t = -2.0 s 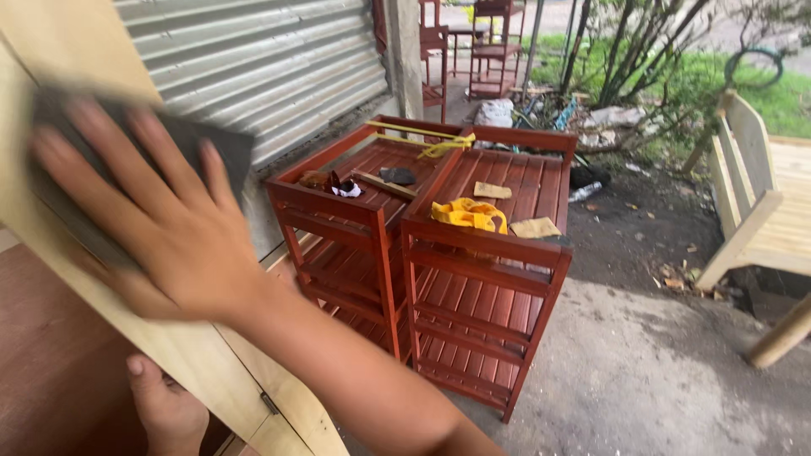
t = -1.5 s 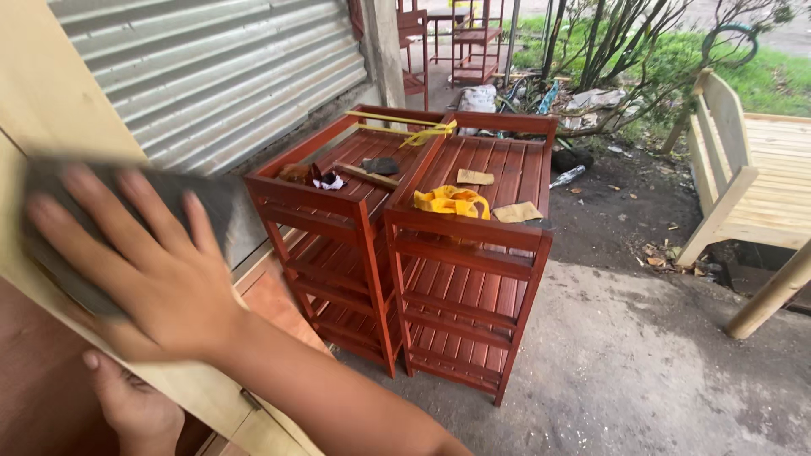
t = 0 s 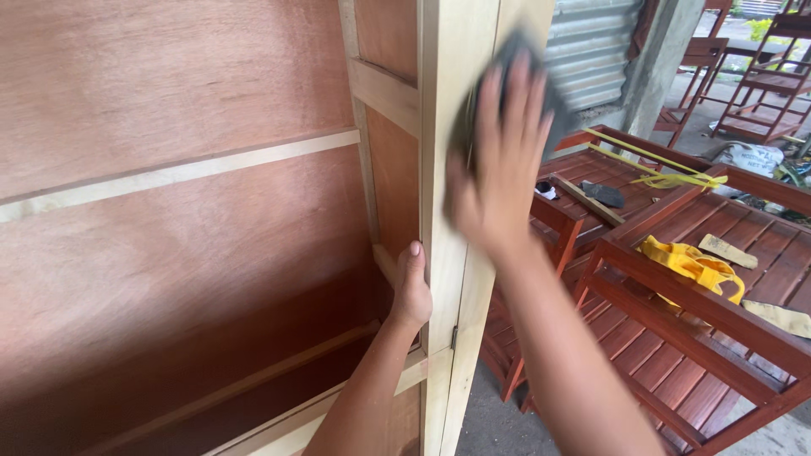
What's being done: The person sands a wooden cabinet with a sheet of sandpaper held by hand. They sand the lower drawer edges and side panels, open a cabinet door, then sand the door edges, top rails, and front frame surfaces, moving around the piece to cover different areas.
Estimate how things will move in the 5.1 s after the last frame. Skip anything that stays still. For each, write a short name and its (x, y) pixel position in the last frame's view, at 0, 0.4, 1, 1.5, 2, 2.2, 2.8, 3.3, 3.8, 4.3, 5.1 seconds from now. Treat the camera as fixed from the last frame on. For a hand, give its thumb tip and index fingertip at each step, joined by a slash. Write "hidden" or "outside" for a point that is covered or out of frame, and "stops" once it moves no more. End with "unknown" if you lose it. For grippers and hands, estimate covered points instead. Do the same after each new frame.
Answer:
black sandpaper sheet: (509, 108) (499, 201) (492, 179) (483, 220) (472, 283) (516, 79) (563, 48) (491, 174) (479, 242) (511, 235) (517, 296)
left hand: (413, 247)/(448, 241) (436, 156)/(444, 139) (451, 96)/(413, 28) (408, 89)/(459, 85) (432, 87)/(482, 91) (438, 93)/(484, 81) (462, 82)/(496, 111) (451, 84)/(495, 91) (441, 102)/(495, 112) (476, 200)/(480, 179) (465, 200)/(471, 189)
right hand: (464, 171)/(495, 103) (457, 223)/(482, 167) (459, 182)/(518, 114) (437, 218)/(486, 144) (438, 271)/(482, 214) (485, 63)/outside (537, 34)/outside (468, 164)/(545, 89) (446, 228)/(520, 171) (502, 228)/(553, 189) (529, 262)/(521, 231)

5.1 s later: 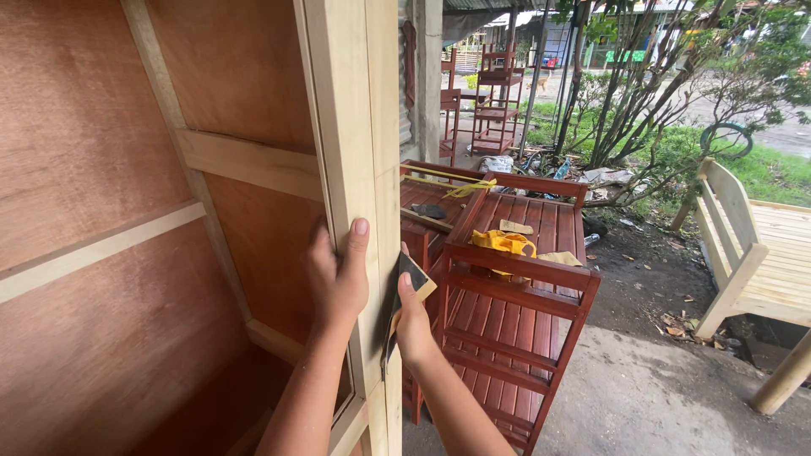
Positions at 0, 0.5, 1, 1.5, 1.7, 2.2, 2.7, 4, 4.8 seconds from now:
black sandpaper sheet: (408, 294) (409, 281) (404, 266) (395, 282) (380, 129) (326, 157) (280, 158) outside outside
left hand: (361, 222)/(357, 215) (359, 222)/(355, 213) (358, 220)/(354, 211) (346, 224)/(342, 216) (335, 229)/(331, 217) (284, 225)/(282, 219) (201, 238)/(184, 221) unknown
right hand: (408, 263)/(392, 244) (408, 258)/(379, 253) (412, 233)/(397, 227) (385, 266)/(386, 229) (368, 128)/(379, 94) (272, 182)/(300, 109) (228, 197)/(219, 121) outside outside

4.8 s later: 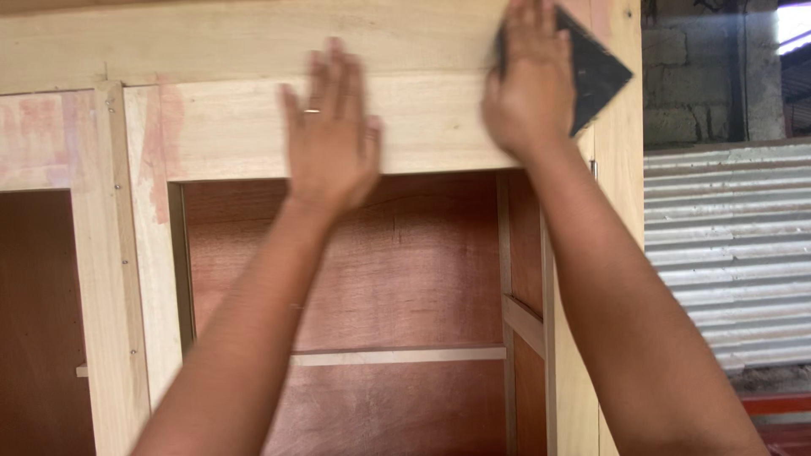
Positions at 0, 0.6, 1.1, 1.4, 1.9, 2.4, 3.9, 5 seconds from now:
black sandpaper sheet: (561, 73) (554, 158) (569, 177) (570, 184) (584, 179) (593, 127) (552, 163) (591, 176)
left hand: (376, 104)/(347, 46) (455, 94)/(431, 33) (459, 99)/(434, 36) (458, 101)/(435, 37) (462, 115)/(438, 53) (504, 175)/(458, 69) (438, 154)/(463, 56) (434, 153)/(462, 61)
right hand: (507, 57)/outside (512, 169)/(506, 96) (531, 183)/(515, 111) (536, 189)/(525, 115) (546, 182)/(533, 108) (549, 164)/(543, 93) (517, 185)/(498, 112) (553, 178)/(526, 104)

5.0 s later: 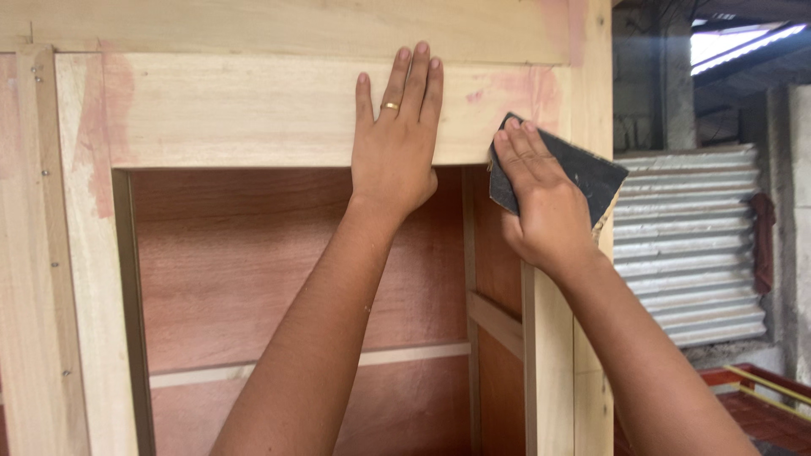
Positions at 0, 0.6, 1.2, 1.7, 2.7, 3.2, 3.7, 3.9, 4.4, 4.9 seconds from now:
black sandpaper sheet: (555, 177) (570, 130) (543, 214) (436, 51) (422, 84) (445, 143) (418, 105) (395, 103) (420, 139) (443, 155)
left hand: (405, 151)/(436, 60) (397, 160)/(430, 74) (534, 179)/(517, 155) (454, 20)/(466, 17) (498, 60)/(480, 30) (489, 174)/(493, 122) (450, 106)/(442, 72) (452, 88)/(440, 54) (408, 218)/(456, 143) (478, 189)/(465, 146)
right hand: (520, 178)/(497, 106) (528, 141)/(520, 81) (574, 173)/(559, 163) (526, 160)/(587, 112) (508, 187)/(541, 140) (505, 189)/(537, 141) (489, 187)/(519, 140) (483, 191)/(513, 143) stops

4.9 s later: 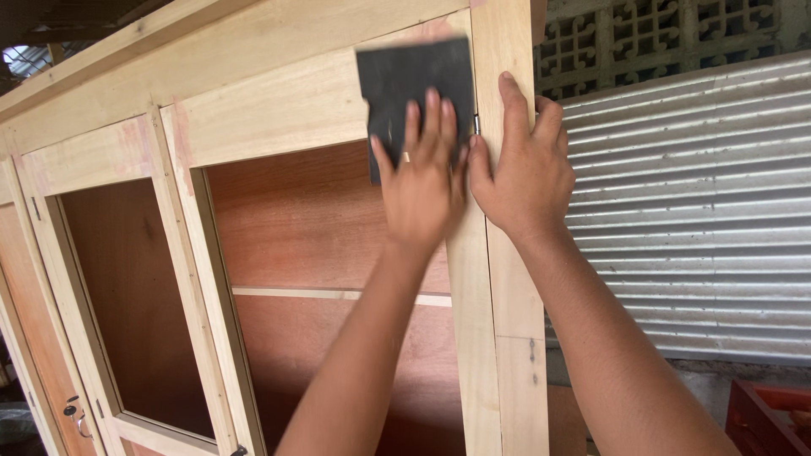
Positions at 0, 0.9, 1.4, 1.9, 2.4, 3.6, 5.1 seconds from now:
black sandpaper sheet: (416, 108) (410, 101) (412, 101) (414, 104) (416, 106) (307, 26) (411, 86)
left hand: (466, 139)/(446, 90) (432, 140)/(440, 72) (428, 132)/(446, 65) (430, 147)/(444, 80) (426, 154)/(445, 87) (349, 23)/outside (431, 132)/(434, 65)
right hand: (481, 140)/(512, 76) (497, 129)/(544, 65) (501, 123)/(549, 76) (503, 127)/(550, 79) (500, 129)/(547, 80) (495, 132)/(538, 88) (504, 129)/(546, 81)

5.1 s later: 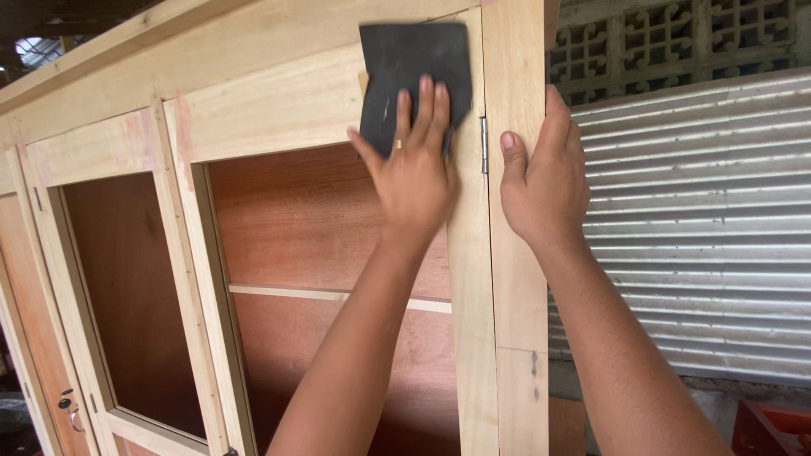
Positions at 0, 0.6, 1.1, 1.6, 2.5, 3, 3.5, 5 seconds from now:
black sandpaper sheet: (414, 89) (405, 46) (400, 43) (394, 34) (404, 72) stops
left hand: (434, 137)/(439, 68) (432, 84)/(431, 27) (432, 76)/(426, 19) (431, 61)/(423, 3) (418, 117)/(433, 52) (425, 121)/(442, 49) (425, 133)/(436, 60) (434, 104)/(432, 46)

